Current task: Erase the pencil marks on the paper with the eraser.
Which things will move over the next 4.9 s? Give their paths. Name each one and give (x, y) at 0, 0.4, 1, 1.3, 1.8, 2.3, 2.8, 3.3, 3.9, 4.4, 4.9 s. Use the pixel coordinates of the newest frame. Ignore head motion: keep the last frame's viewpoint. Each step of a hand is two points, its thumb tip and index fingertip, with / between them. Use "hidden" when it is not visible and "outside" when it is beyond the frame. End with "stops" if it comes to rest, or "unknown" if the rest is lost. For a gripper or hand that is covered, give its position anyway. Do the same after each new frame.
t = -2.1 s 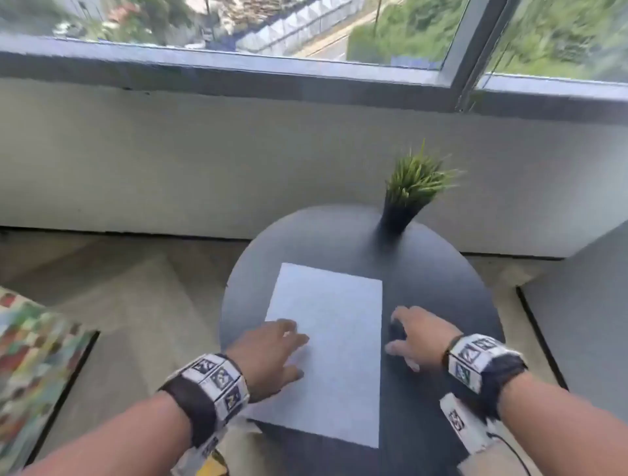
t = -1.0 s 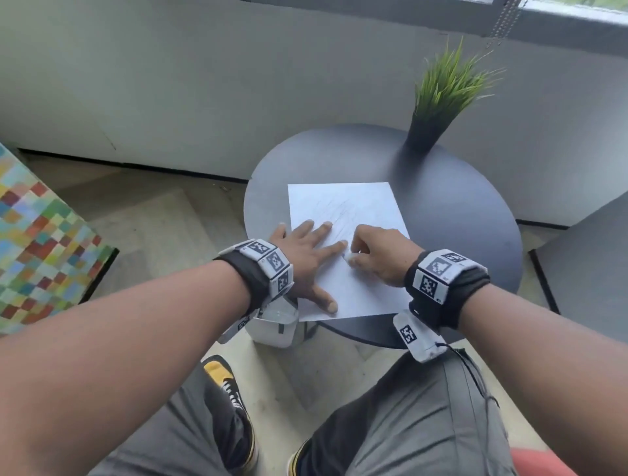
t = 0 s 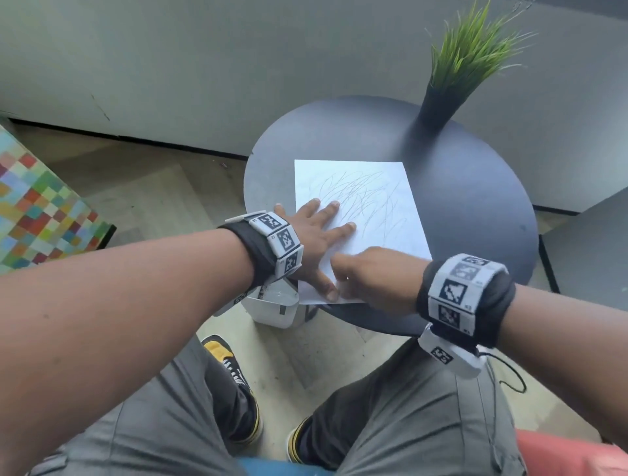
white paper sheet with pencil marks: (357, 228) (358, 227) (359, 228) (359, 229) (355, 233) (348, 235) (347, 234) (347, 234) (349, 236) (343, 247) (345, 248)
small white eraser: (339, 285) (371, 242) (379, 239) (384, 242) (383, 250) (385, 251) (387, 253) (372, 278) (404, 254) (365, 272) (382, 234)
left hand: (338, 298)/(352, 221) (339, 298)/(363, 223) (342, 301)/(373, 227) (340, 302)/(374, 228) (356, 295)/(365, 235) (351, 303)/(371, 230) (351, 306)/(383, 237) (350, 307)/(385, 240) (359, 300)/(380, 227) (347, 304)/(367, 222) (347, 305)/(371, 220)
right hand: (344, 285)/(345, 277) (372, 241)/(379, 238) (378, 237)/(388, 234) (383, 241)/(394, 238) (384, 248)/(397, 247) (356, 270)/(359, 262) (389, 254)/(397, 249) (372, 279)/(379, 271) (403, 251)/(415, 253) (367, 271)/(377, 267) (384, 235)/(393, 230)

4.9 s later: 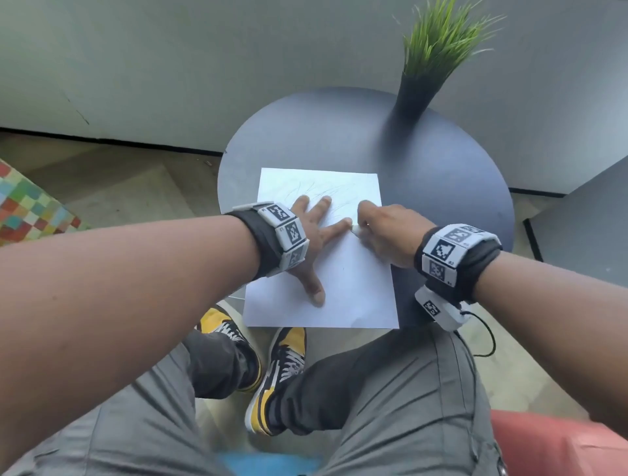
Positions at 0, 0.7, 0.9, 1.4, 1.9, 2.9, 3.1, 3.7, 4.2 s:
small white eraser: (356, 229) (336, 270) (364, 231) (357, 257) (344, 264) (350, 272) (376, 243) (369, 261) (371, 265)
left hand: (323, 302)/(347, 215) (322, 303)/(350, 216) (322, 302)/(352, 216) (325, 305)/(360, 219) (324, 305)/(358, 219) (329, 309)/(356, 219) (331, 309)/(366, 223) (333, 311)/(371, 229) (337, 311)/(372, 224)
right hand: (358, 230)/(367, 224) (346, 267)/(349, 261) (366, 231)/(377, 227) (364, 257)/(363, 248) (353, 264)/(360, 257) (362, 273)/(365, 268) (377, 245)/(388, 242) (371, 264)/(376, 259) (371, 265)/(379, 259)

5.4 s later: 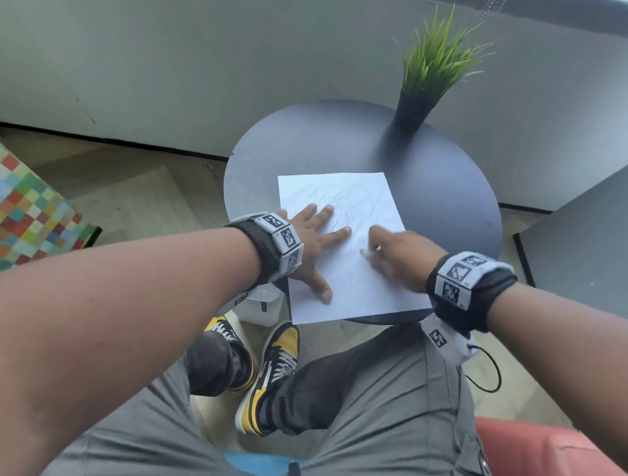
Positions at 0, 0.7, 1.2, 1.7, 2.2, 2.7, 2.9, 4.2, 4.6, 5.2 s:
white paper sheet with pencil marks: (347, 243) (361, 241) (366, 241) (367, 243) (368, 244) (368, 244) (367, 244) (366, 276) (371, 279) (371, 279)
small white eraser: (365, 253) (339, 265) (323, 254) (331, 238) (330, 252) (325, 287) (337, 261) (359, 266) (355, 238) (314, 275)
left hand: (332, 301)/(348, 225) (325, 304)/(322, 222) (322, 305)/(327, 223) (318, 302)/(326, 221) (319, 303)/(329, 221) (321, 303)/(338, 226) (318, 305)/(337, 227) (332, 291)/(334, 219) (329, 287)/(324, 217) (323, 300)/(325, 219)
right hand: (364, 252)/(378, 252) (339, 261)/(349, 260) (324, 254)/(329, 250) (333, 237)/(338, 235) (333, 249)/(336, 246) (331, 283)/(335, 281) (340, 260)/(344, 259) (356, 263)/(369, 262) (353, 234)/(364, 234) (323, 271)/(323, 268)

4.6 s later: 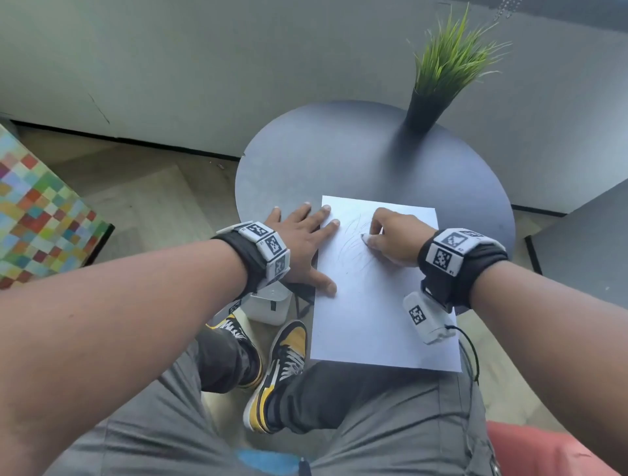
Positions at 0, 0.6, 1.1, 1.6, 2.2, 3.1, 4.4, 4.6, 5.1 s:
small white eraser: (366, 238) (325, 275) (341, 246) (351, 241) (359, 238) (360, 250) (348, 284) (351, 280) (358, 270)
left hand: (340, 287)/(336, 217) (334, 301)/(336, 219) (335, 301)/(340, 221) (335, 304)/(343, 222) (335, 303)/(345, 222) (334, 304)/(354, 225) (342, 309)/(365, 228) stops
right hand: (364, 234)/(376, 234) (334, 271)/(334, 268) (340, 243)/(349, 242) (349, 240)/(357, 240) (357, 238)/(365, 237) (357, 249)/(367, 248) (359, 285)/(363, 279) (376, 260)/(374, 252) (365, 269)/(365, 264)

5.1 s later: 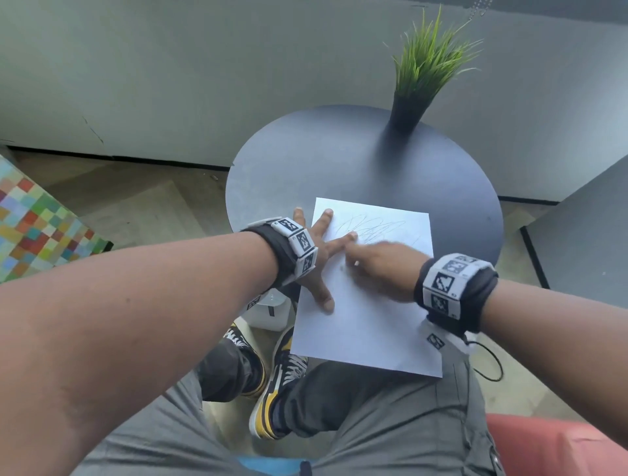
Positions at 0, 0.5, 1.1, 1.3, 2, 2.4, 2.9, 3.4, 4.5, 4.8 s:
small white eraser: (348, 270) (358, 264) (369, 257) (348, 283) (366, 246) (343, 266) (371, 262) (347, 298) (361, 284) (405, 256)
left hand: (334, 312)/(354, 231) (341, 317)/(356, 230) (341, 311)/(351, 230) (338, 311)/(352, 231) (339, 311)/(352, 229) (341, 314)/(350, 228) (341, 313)/(358, 232) (345, 313)/(359, 232) (348, 315)/(374, 241) (354, 318)/(376, 242)
right hand: (355, 269)/(355, 264) (353, 291)/(350, 285) (372, 255)/(382, 254) (353, 277)/(363, 273) (368, 246)/(377, 243) (349, 265)/(355, 256) (370, 259)/(384, 259) (354, 295)/(366, 290) (367, 281)/(366, 269) (403, 252)/(413, 255)

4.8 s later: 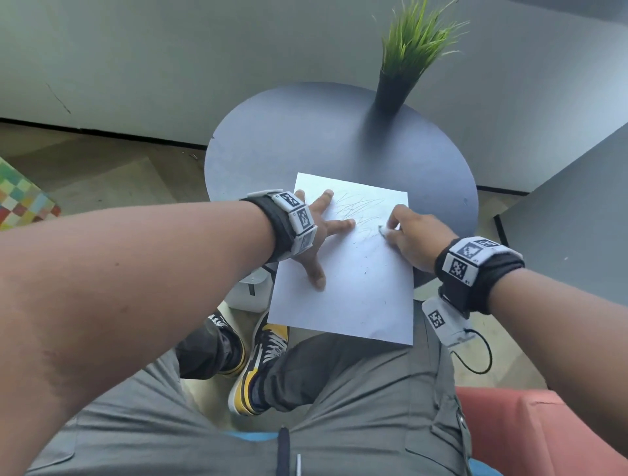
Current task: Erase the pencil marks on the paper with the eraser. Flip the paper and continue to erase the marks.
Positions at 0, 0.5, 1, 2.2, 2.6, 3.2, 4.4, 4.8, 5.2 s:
white paper sheet with pencil marks: (346, 255) (338, 252) (338, 251) (291, 234) (314, 126) (327, 72) (318, 217) (324, 229) (344, 255)
small white eraser: (384, 231) (361, 244) (337, 265) (422, 225) (422, 225) (422, 225) (390, 200) (343, 195) (357, 197)
left hand: (333, 291)/(356, 219) (342, 286)/(353, 218) (340, 287)/(358, 220) (254, 216)/(246, 221) (284, 147)/(284, 146) (255, 129)/(257, 124) (293, 246)/(275, 196) (300, 273)/(286, 211) (309, 241)/(297, 196)
right hand: (382, 228)/(392, 232) (362, 242)/(372, 241) (344, 266)/(351, 260) (346, 255)/(343, 229) (386, 175)/(400, 168) (392, 104)/(395, 93) (391, 207)/(389, 205) (336, 213)/(334, 204) (354, 194)/(351, 192)

